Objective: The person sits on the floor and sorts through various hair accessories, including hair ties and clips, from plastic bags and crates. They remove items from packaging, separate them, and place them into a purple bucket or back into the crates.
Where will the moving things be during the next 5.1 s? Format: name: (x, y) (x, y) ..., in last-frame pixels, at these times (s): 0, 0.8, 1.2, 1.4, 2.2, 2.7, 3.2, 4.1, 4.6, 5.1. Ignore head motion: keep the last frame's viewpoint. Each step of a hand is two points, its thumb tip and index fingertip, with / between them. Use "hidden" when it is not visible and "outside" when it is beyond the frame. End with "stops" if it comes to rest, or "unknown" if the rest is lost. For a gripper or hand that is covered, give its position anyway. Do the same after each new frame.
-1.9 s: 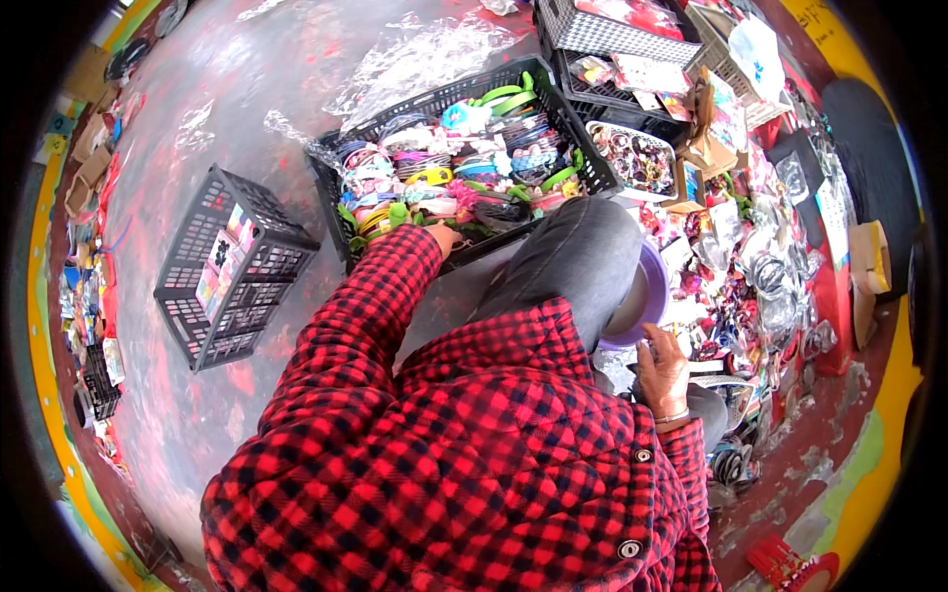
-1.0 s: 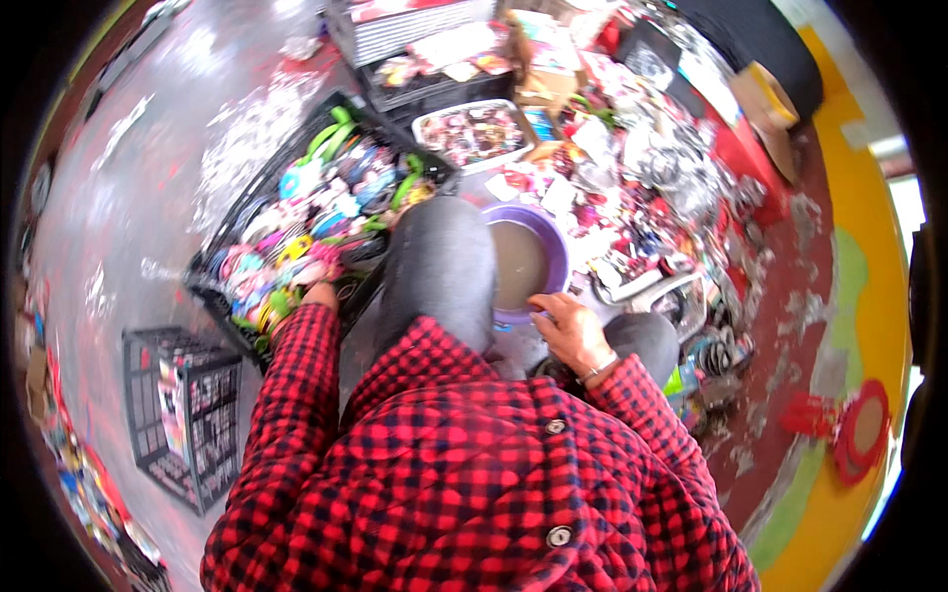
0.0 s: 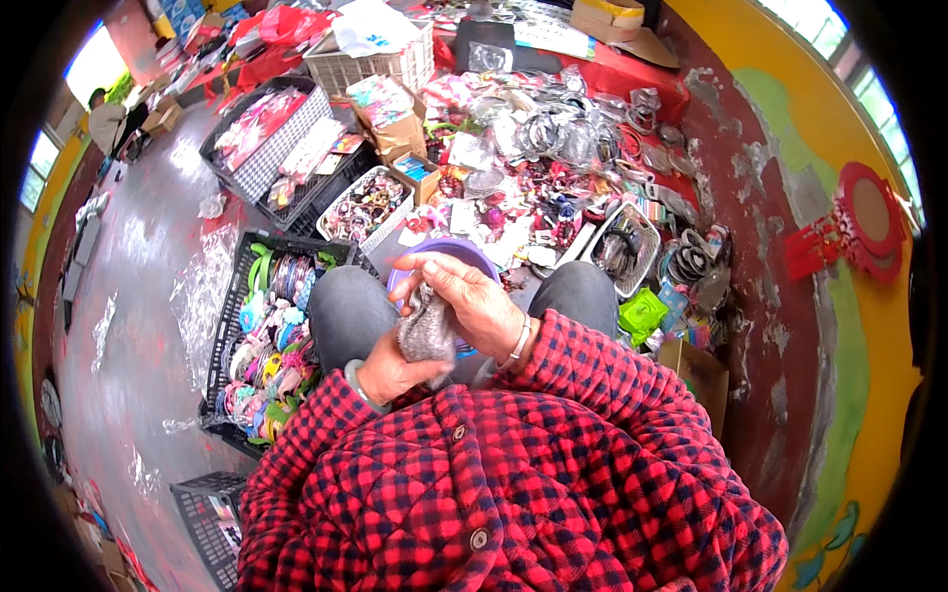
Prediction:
gray cleaning cloth: (427, 332) (439, 314) (480, 236) (549, 154) hidden hidden (481, 240) (503, 256) (488, 263) (480, 268)
clear plastic bag: (484, 184) (484, 184) (484, 184) (484, 184) (482, 173) (495, 139) (424, 169) (438, 180) (416, 186) (411, 193)
bunch of thin dark headbands: (484, 184) (484, 184) (484, 184) (484, 184) (482, 173) (496, 142) (426, 168) (441, 181) (420, 196) (419, 202)
left hand: (442, 359)/(436, 314) (437, 302)/(444, 292) (430, 228)/(436, 222) (419, 214)/(426, 216) (437, 224)/(442, 220) (450, 229)/(456, 225) (359, 182)/(377, 184) (383, 240)/(401, 219) (407, 222)/(405, 196) (429, 235)/(419, 201)
right hand: (434, 266)/(398, 269) (435, 295)/(425, 266) (501, 189)/(488, 202) (573, 127)/(569, 125) (498, 208)/(489, 190) (505, 161)/(517, 155) (477, 181)/(468, 175) (489, 197)/(469, 180) (460, 226)/(450, 200) (452, 236)/(445, 203)

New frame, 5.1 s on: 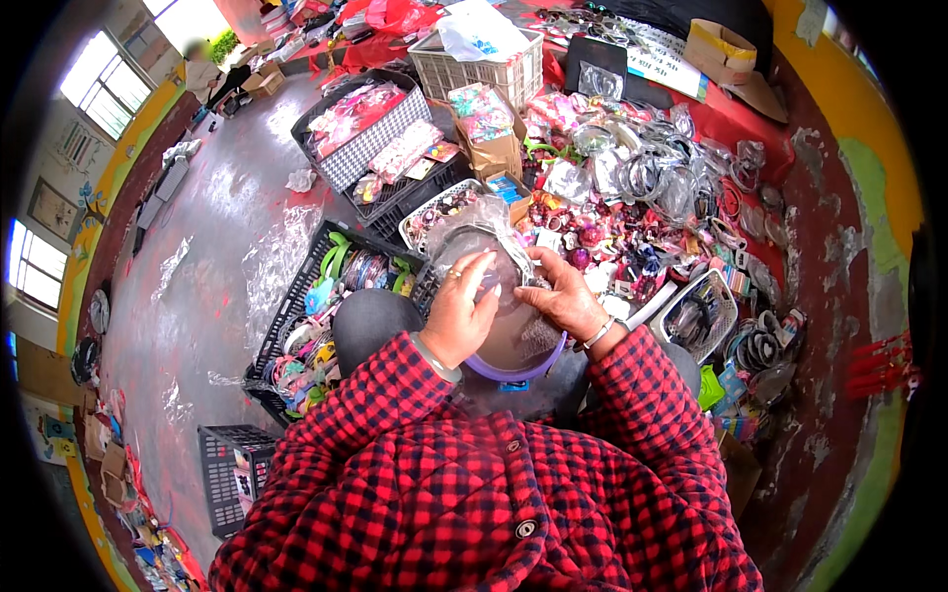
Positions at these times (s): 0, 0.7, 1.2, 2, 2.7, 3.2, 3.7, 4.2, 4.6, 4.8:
clear plastic bag: (478, 252) (477, 250) (489, 247) (490, 280) (482, 292) (499, 272) (475, 274) (507, 276) (499, 318) (500, 323)
bunch of thin dark headbands: (484, 263) (495, 273) (489, 268) (495, 292) (487, 293) (497, 282) (497, 293) (496, 304) (495, 314) (498, 315)
left hand: (493, 290)/(490, 254) (476, 271)/(476, 261) (473, 271)/(473, 269) (477, 275)/(469, 260) (465, 267)/(458, 258) (496, 295)/(492, 277) (496, 301)/(498, 288) (499, 301)/(501, 296) (493, 287)/(484, 288) (487, 283)/(480, 283)
right hand: (518, 293)/(520, 256) (525, 296)/(518, 264) (525, 294)/(506, 262) (512, 300)/(506, 273) (522, 278)/(523, 270) (512, 285)/(522, 288) (513, 291)/(516, 295) (520, 287)/(527, 293) (532, 275)/(527, 296) (533, 272)/(528, 295)

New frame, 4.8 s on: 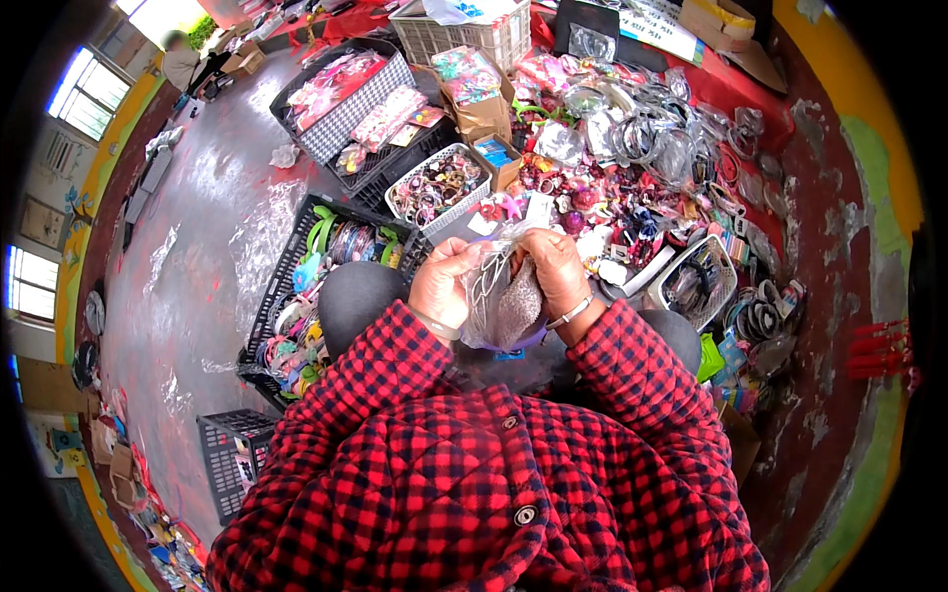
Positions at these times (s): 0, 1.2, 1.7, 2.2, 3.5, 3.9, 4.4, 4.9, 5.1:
gray cleaning cloth: (518, 306) (524, 323) (524, 318) (518, 325) (523, 321) (531, 329) (543, 344) (539, 321) (531, 338)
clear plastic bag: (490, 293) (471, 302) (466, 305) (464, 305) (487, 310) (485, 323) (479, 330) (469, 302) (479, 319)
bunch of thin dark headbands: (487, 284) (474, 293) (461, 291) (462, 296) hidden hidden (477, 325) (474, 298) (477, 311)
left hand: (474, 251)/(466, 251) (459, 250)/(455, 252) (453, 244)/(449, 247) (454, 243)/(452, 245) (485, 285)/(482, 247) (481, 286)/(490, 269) (467, 297)/(471, 284) (444, 267)/(444, 265) (468, 280)/(465, 277)
right hand: (524, 238)/(519, 263) (506, 256)/(507, 271) (491, 260)/(501, 279) (500, 262)/(501, 285) (504, 257)/(508, 282) (502, 270)/(505, 291) (504, 282)/(513, 302) (502, 263)/(513, 270) (491, 273)/(510, 270)

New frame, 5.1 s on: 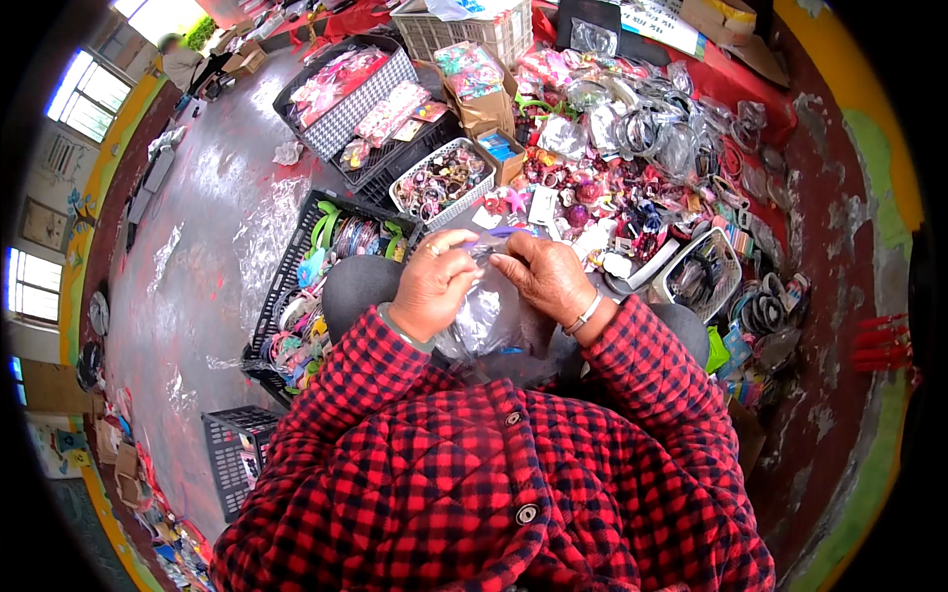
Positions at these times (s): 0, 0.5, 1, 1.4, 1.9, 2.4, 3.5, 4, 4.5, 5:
gray cleaning cloth: (536, 329) (552, 327) (566, 352) (556, 334) (557, 335) (558, 336) (598, 288) (589, 299) (526, 346) (564, 300)
clear plastic bag: (484, 309) (485, 307) (473, 316) (496, 305) (493, 259) (490, 306) (424, 227) (285, 309) (272, 288) (314, 275)
bunch of thin dark headbands: (483, 302) (484, 302) (480, 311) hidden hidden hidden (504, 284) (504, 284) (521, 288) (497, 231)
left hand: (473, 270)/(470, 268) (471, 291)/(473, 289) (440, 323)/(452, 320) (489, 285)/(490, 268) (477, 275)/(481, 269) (470, 313)/(480, 300) (317, 240)/(314, 229) (278, 213)/(290, 195) (302, 217)/(313, 200) (321, 210)/(333, 199)
right hand: (496, 263)/(515, 261) (507, 271)/(522, 292) (518, 305)/(539, 324) (519, 257)/(528, 282) (501, 277)/(524, 271) (506, 294)/(524, 305) (605, 199)/(604, 231) (537, 262)/(537, 260) (511, 322)/(515, 315) (538, 256)/(530, 260)

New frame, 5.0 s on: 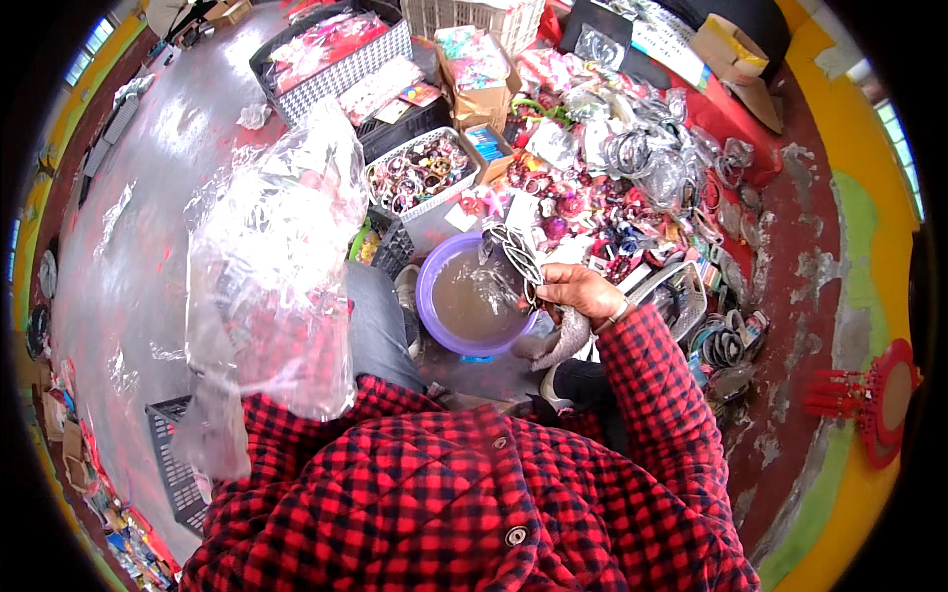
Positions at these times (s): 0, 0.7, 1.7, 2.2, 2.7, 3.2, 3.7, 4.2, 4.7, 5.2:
gray cleaning cloth: (560, 339) (562, 346) (559, 340) (563, 346) (549, 342) (542, 345) (557, 312) stops
clear plastic bag: (277, 274) (277, 212) (384, 99) (245, 140) (237, 190) stops
bunch of thin dark headbands: (512, 266) (536, 280) (541, 275) (522, 293) (538, 277) (531, 281) (522, 252) (529, 253) (519, 250) (523, 244)
left hand: (295, 202)/(311, 188) (343, 189)/(361, 179) (316, 190)/(326, 193) (204, 187)/(211, 177) (450, 223)/(462, 227) (517, 265)/(527, 257) (482, 220)/(492, 224) (495, 239)/(492, 235) (501, 252)/(505, 243) (484, 226)/(498, 231)
right hand: (539, 289)/(528, 291) (556, 291)/(544, 288) (552, 286)/(542, 291) (545, 303)/(539, 308) (535, 300)/(528, 295) (526, 286)/(518, 287) (562, 253)/(553, 255) (561, 254)/(557, 251) (522, 289)/(523, 277) (555, 259)/(552, 254)

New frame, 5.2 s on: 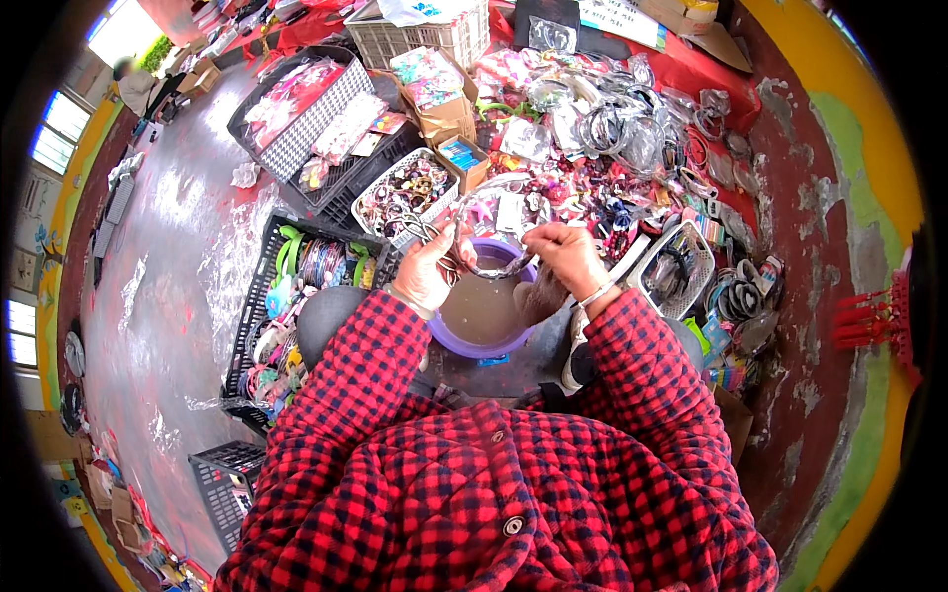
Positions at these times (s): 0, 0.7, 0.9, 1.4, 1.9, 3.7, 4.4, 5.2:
gray cleaning cloth: (541, 296) (558, 274) (552, 285) (543, 298) hidden (520, 258) (542, 252) (510, 281)
bunch of thin dark headbands: (477, 234) (492, 234) (490, 233) (500, 244) (483, 265) (459, 233) (455, 232) (470, 241)
left hand: (447, 227)/(463, 229) (453, 229)/(462, 244) (453, 229)/(460, 244) (484, 264)/(497, 276) (461, 232)/(480, 241) (487, 251)/(496, 243) (479, 248)/(484, 237) (500, 284)/(505, 277)
right hand: (529, 243)/(525, 239) (554, 219)/(555, 235) (555, 212)/(554, 231) (535, 238)/(547, 246) (533, 244)/(541, 246) (540, 225)/(528, 218) (572, 211)/(572, 210) (492, 289)/(512, 264)

